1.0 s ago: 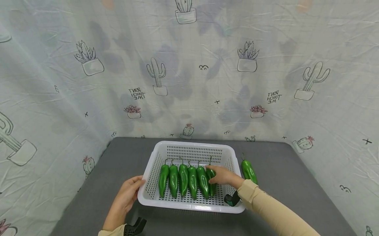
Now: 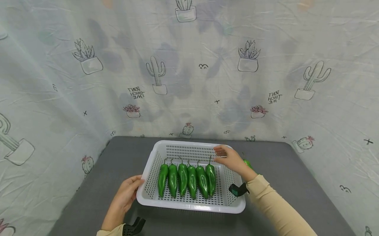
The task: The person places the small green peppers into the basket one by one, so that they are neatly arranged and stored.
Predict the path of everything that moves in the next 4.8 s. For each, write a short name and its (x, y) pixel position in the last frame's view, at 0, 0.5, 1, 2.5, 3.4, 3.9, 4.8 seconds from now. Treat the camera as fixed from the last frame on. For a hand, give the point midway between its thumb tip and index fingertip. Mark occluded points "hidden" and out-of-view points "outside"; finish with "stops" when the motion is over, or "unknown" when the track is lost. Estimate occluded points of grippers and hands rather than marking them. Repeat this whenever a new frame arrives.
small green pepper: (248, 165) (248, 165) (248, 165) (247, 174) (247, 165) (247, 158) (230, 159)
right hand: (213, 154) (235, 141) (246, 149) (242, 171) (242, 160) (242, 152) (225, 152)

